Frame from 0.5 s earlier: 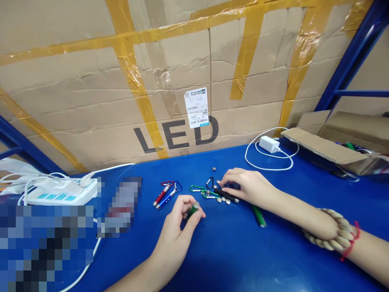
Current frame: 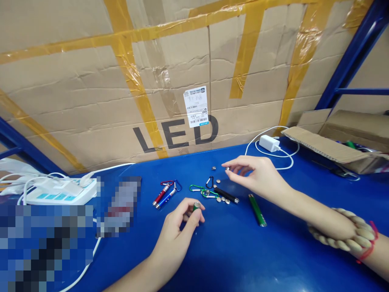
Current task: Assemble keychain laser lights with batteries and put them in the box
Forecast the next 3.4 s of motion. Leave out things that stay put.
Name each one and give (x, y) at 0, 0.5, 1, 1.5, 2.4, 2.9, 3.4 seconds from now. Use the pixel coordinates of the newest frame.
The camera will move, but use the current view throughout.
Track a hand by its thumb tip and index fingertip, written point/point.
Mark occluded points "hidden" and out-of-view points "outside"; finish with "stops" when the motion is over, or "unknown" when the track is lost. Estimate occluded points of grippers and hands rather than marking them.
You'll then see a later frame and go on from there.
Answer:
green keychain laser light: (193, 211) (193, 211) (191, 209) (179, 191) (178, 186) (181, 190) (181, 190)
silver button battery: (228, 169) (229, 164) (226, 172) (224, 184) stops
left hand: (201, 208)/(204, 213) (201, 207)/(204, 214) (199, 205)/(203, 213) (188, 189)/(189, 193) (186, 186)/(184, 187) (187, 191)/(186, 192) (185, 190)/(184, 190)
right hand: (228, 171)/(223, 169) (227, 163)/(224, 163) (227, 173)/(222, 172) (227, 181)/(226, 181) (330, 134)/(329, 132) (313, 139)/(312, 137) (337, 128)/(334, 129)

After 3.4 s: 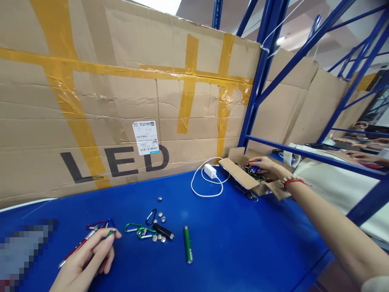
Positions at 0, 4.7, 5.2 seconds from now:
green keychain laser light: (109, 235) (108, 266) (110, 261)
left hand: (113, 235)/(117, 232) (118, 262)/(125, 261) (119, 258)/(128, 256)
right hand: (247, 162)/(247, 163) (246, 159)/(245, 159) (197, 180)/(192, 178)

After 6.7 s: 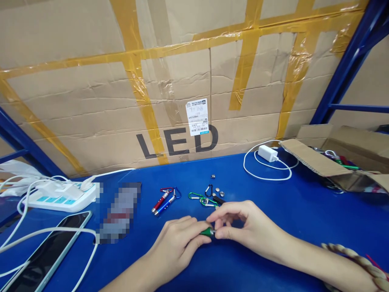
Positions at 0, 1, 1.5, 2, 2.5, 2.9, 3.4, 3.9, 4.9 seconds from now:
green keychain laser light: (205, 233) (208, 241) (208, 246) (208, 241) (201, 232) (204, 238) (206, 244) (208, 245) (208, 249)
small silver end cap: (213, 233) (216, 241) (218, 246) (214, 239) (212, 230) (214, 238) (215, 245) (213, 244) (218, 248)
left hand: (211, 235)/(213, 236) (211, 241)/(223, 250) (210, 245)/(209, 255) (210, 237)/(207, 253) (207, 234)/(217, 235) (210, 238)/(219, 248) (207, 244)/(208, 256) (206, 239)/(207, 258) (215, 244)/(219, 247)
right hand: (211, 235)/(206, 224) (223, 236)/(221, 243) (221, 244)/(221, 251) (206, 241)/(222, 244) (211, 239)/(214, 229) (221, 239)/(218, 240) (218, 244)/(219, 250) (205, 246)/(224, 250) (212, 259)/(225, 251)

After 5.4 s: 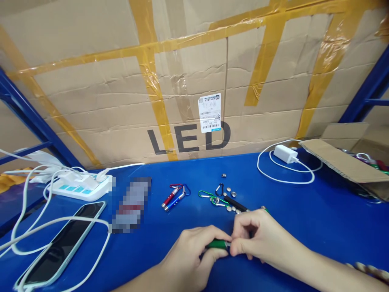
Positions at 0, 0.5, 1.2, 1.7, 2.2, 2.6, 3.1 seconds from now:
green keychain laser light: (217, 244) (210, 235) (218, 246) (219, 247) (217, 242) (218, 243) (221, 241)
small silver end cap: (228, 244) (223, 233) (229, 250) (228, 248) (225, 241) (226, 243) (228, 242)
left hand: (223, 246)/(233, 248) (219, 237)/(226, 236) (231, 251)/(230, 249) (223, 245)/(229, 256) (222, 244)/(230, 245) (227, 243)/(235, 240) (225, 244)/(237, 232)
right hand: (220, 251)/(237, 250) (235, 233)/(223, 233) (231, 244)/(231, 252) (223, 249)/(233, 257) (218, 243)/(231, 246) (221, 249)/(235, 245) (225, 256)/(241, 242)

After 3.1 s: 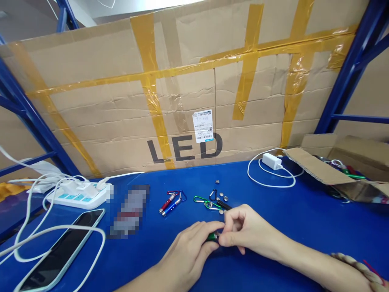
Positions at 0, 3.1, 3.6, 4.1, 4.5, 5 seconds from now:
left hand: (215, 239)/(226, 228) (214, 233)/(221, 231) (210, 235)/(220, 235) (207, 233)/(216, 236) (206, 231)/(215, 236) (214, 237)/(216, 243)

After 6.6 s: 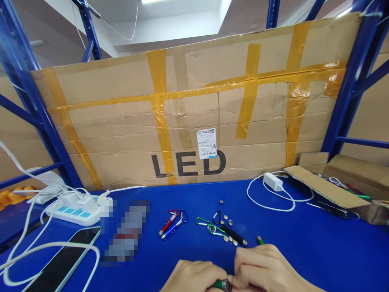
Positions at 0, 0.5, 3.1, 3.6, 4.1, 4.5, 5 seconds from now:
green keychain laser light: (218, 285) (222, 282) (218, 271) (217, 274) (214, 264) (210, 258) (213, 265)
small silver end cap: (227, 286) (229, 283) (225, 271) (225, 274) (222, 264) (215, 260) (220, 264)
left hand: (230, 291)/(225, 289) (229, 291)/(227, 284) (216, 275)/(227, 274) (217, 276)/(229, 282) (214, 266)/(226, 273) (212, 260)/(220, 276) (215, 267)/(225, 274)

